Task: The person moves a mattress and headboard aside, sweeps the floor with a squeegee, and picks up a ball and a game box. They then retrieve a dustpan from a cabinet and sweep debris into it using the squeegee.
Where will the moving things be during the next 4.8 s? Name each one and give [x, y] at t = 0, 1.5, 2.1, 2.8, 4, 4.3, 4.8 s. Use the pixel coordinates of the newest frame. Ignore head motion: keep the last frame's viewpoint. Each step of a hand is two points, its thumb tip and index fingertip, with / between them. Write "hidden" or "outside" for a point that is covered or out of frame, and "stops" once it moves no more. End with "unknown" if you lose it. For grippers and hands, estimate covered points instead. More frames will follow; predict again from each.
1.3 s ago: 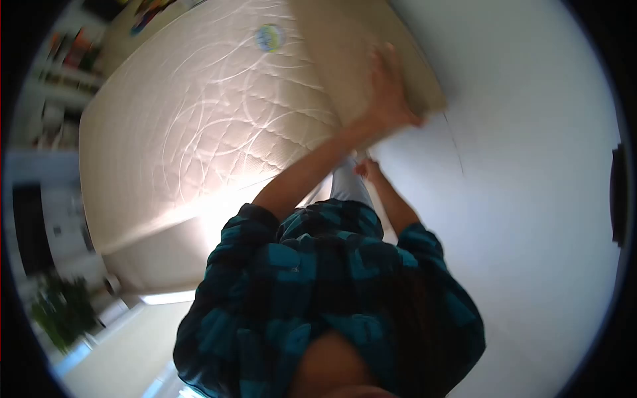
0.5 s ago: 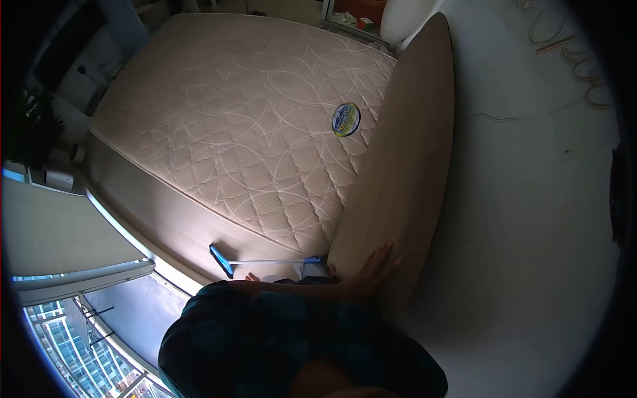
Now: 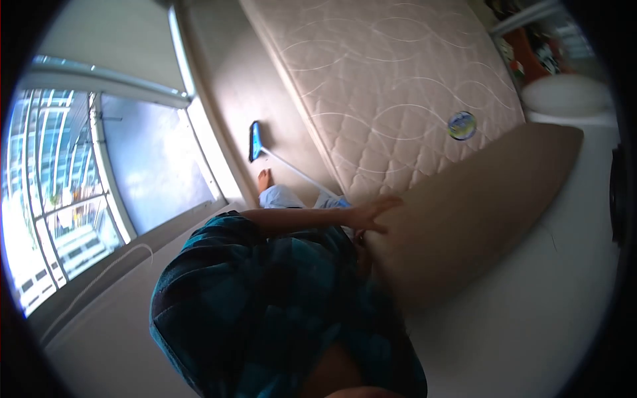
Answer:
blue and white squeegee broom: [299, 175] [150, 4] outside outside [275, 56] [321, 131] [390, 249]
beige quilted mattress: [383, 80] [383, 80] outside outside [382, 38] stops
left hand: [388, 233]/[403, 203] [144, 5]/[145, 4] outside outside [259, 59]/[258, 60] [313, 136]/[316, 135] [385, 271]/[390, 255]
right hand: [371, 236]/[369, 230] outside outside outside [281, 172]/[291, 181] [382, 317]/[392, 346] [420, 308]/[431, 334]

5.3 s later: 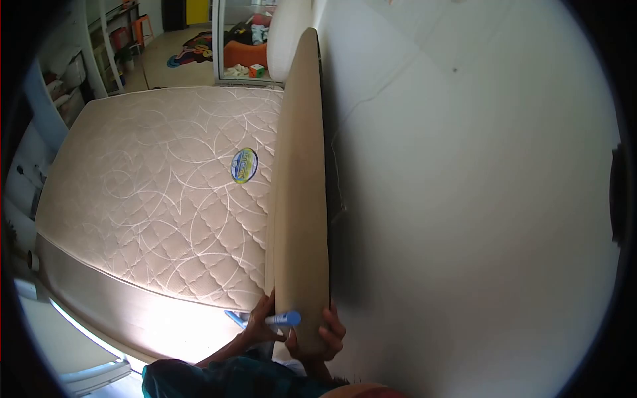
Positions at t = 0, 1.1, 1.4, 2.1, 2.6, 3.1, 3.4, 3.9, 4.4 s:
blue and white squeegee broom: [271, 320] [274, 314] [270, 321] [166, 321] [58, 322] hidden hidden hidden [28, 217]
beige quilted mattress: [159, 189] [166, 206] [130, 240] [179, 195] [179, 195] [179, 195] [179, 195] [179, 195] [87, 173]
tan padded headboard: [302, 194] [302, 201] [308, 192] [314, 188] [301, 147] stops
left hand: [291, 332]/[276, 288] [288, 330]/[284, 292] [288, 338]/[270, 293] [206, 321]/[197, 291] [56, 309]/[57, 306] unknown
right hand: [292, 332]/[325, 328] [299, 325]/[325, 316] [299, 330]/[327, 324] [322, 339]/[316, 325] [183, 281]/[187, 283] [103, 283]/[108, 286] [56, 236]/[59, 239] [64, 262]/[65, 264] [61, 228]/[64, 241]

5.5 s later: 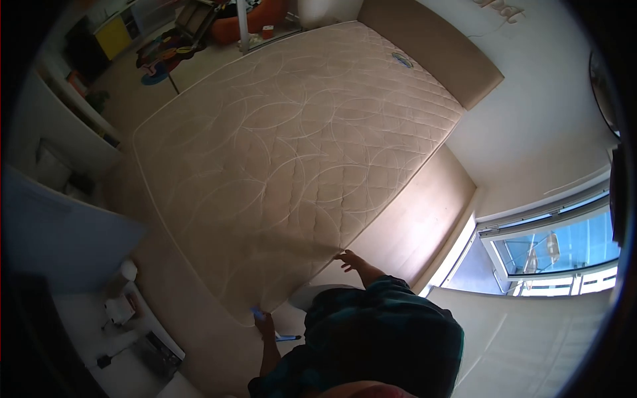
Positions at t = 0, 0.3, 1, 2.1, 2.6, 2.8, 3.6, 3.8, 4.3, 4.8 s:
blue and white squeegee broom: [267, 324] [294, 326] [452, 220] [502, 91] [498, 94] [498, 94] [514, 124] [516, 141] [492, 148] [498, 165]
beige quilted mattress: [289, 154] [295, 139] [295, 139] [295, 139] [443, 80] [441, 77] [453, 120] stops
tan padded headboard: [438, 48] [438, 48] [438, 48] [455, 67] [457, 69] [458, 68] [465, 77] stops
left hand: [264, 311]/[256, 306] [297, 319]/[288, 307] [452, 226]/[450, 214] [505, 94]/[496, 83] [499, 95]/[492, 86] [499, 95]/[493, 86] [514, 124]/[513, 118] [524, 138]/[523, 131] [515, 189]/[511, 187] [511, 212]/[507, 213]
right hand: [333, 257]/[340, 253] [394, 282]/[395, 281] [482, 265]/[479, 267] [505, 83]/[506, 77] [507, 83]/[509, 80] [508, 83]/[508, 80] [498, 114]/[494, 109] [511, 141]/[507, 143] [494, 151]/[495, 152] [508, 161]/[504, 164]

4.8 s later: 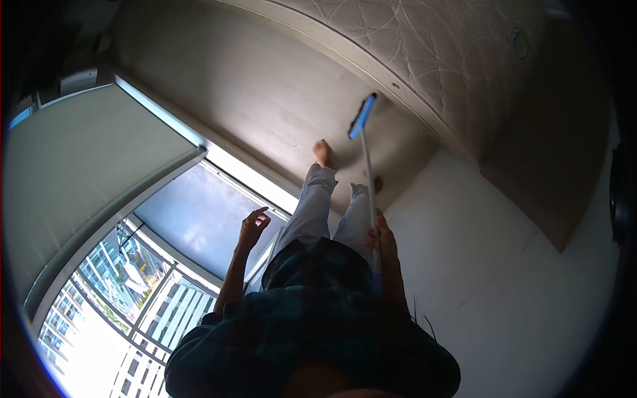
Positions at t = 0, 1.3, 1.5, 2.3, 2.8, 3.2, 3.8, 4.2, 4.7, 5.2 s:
blue and white squeegee broom: [370, 184] [277, 135] [240, 80] [367, 161] [354, 199] [271, 134] [356, 204] [373, 214] [257, 135] [291, 197]
left hand: [268, 220]/[268, 209] [219, 230]/[201, 220] [123, 337]/[92, 354] outside outside outside [428, 298]/[423, 301] [418, 292]/[414, 294] [417, 262]/[411, 261] [394, 272]/[387, 270]
right hand: [382, 215]/[376, 208] [268, 134]/[271, 133] [239, 83]/[246, 84] [384, 145]/[365, 143] [359, 196]/[353, 194] [290, 130]/[272, 131] [360, 197]/[352, 196] [376, 213]/[368, 212] [272, 134]/[255, 133] [301, 191]/[295, 185]

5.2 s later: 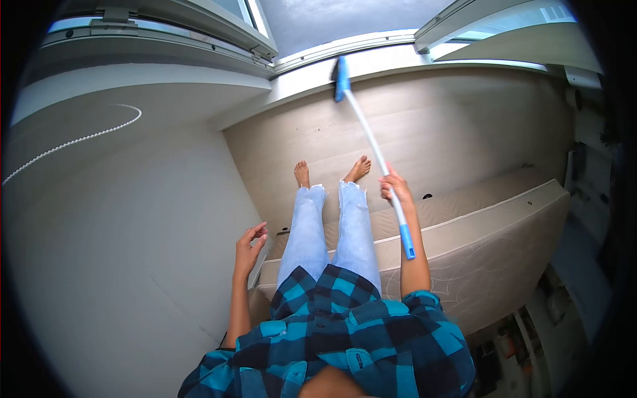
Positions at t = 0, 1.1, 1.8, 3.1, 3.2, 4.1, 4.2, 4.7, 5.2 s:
blue and white squeegee broom: [378, 154] [380, 198] [440, 157] [470, 146] [501, 135] [386, 189] [325, 203] [487, 137] [283, 229]
left hand: [266, 237]/[265, 225] [284, 244]/[282, 233] [271, 248]/[270, 238] [382, 184]/[373, 174] [392, 157]/[384, 148] [511, 15]/outside [512, 16]/outside [505, 11]/outside [487, 54]/[463, 24]
right hand: [383, 181]/[383, 163] [381, 237]/[386, 214] [431, 175]/[441, 160] [476, 159]/[469, 150] [507, 147]/[501, 139] [350, 198]/[346, 196] [318, 204]/[309, 194] [486, 126]/[484, 127] [284, 226]/[284, 228]

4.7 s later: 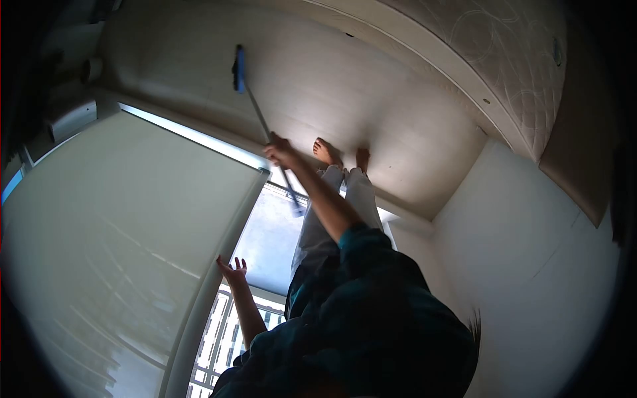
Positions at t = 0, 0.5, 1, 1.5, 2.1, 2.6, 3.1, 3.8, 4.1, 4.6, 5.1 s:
blue and white squeegee broom: [267, 131] [459, 209] [404, 134] [487, 179] [390, 107] [209, 44] [231, 63] [306, 96] [414, 158] [389, 81] [402, 120]
left hand: [216, 257]/[221, 262] [256, 241]/[256, 250] [299, 200]/[290, 200] [295, 211]/[288, 209] [228, 195]/[228, 194] [188, 199]/[194, 200] [195, 209]/[204, 209] [250, 220]/[252, 217] [316, 205]/[296, 188] [314, 157]/[289, 144] [319, 184]/[297, 163]
right hand: [265, 150]/[265, 142] [456, 210]/[458, 209] [415, 173]/[413, 150] [486, 173]/[487, 175] [376, 122]/[391, 111] [211, 61]/[211, 50] [222, 73]/[229, 67] [316, 140]/[328, 110] [397, 156]/[400, 157] [395, 71]/[408, 68] [399, 152]/[401, 141]

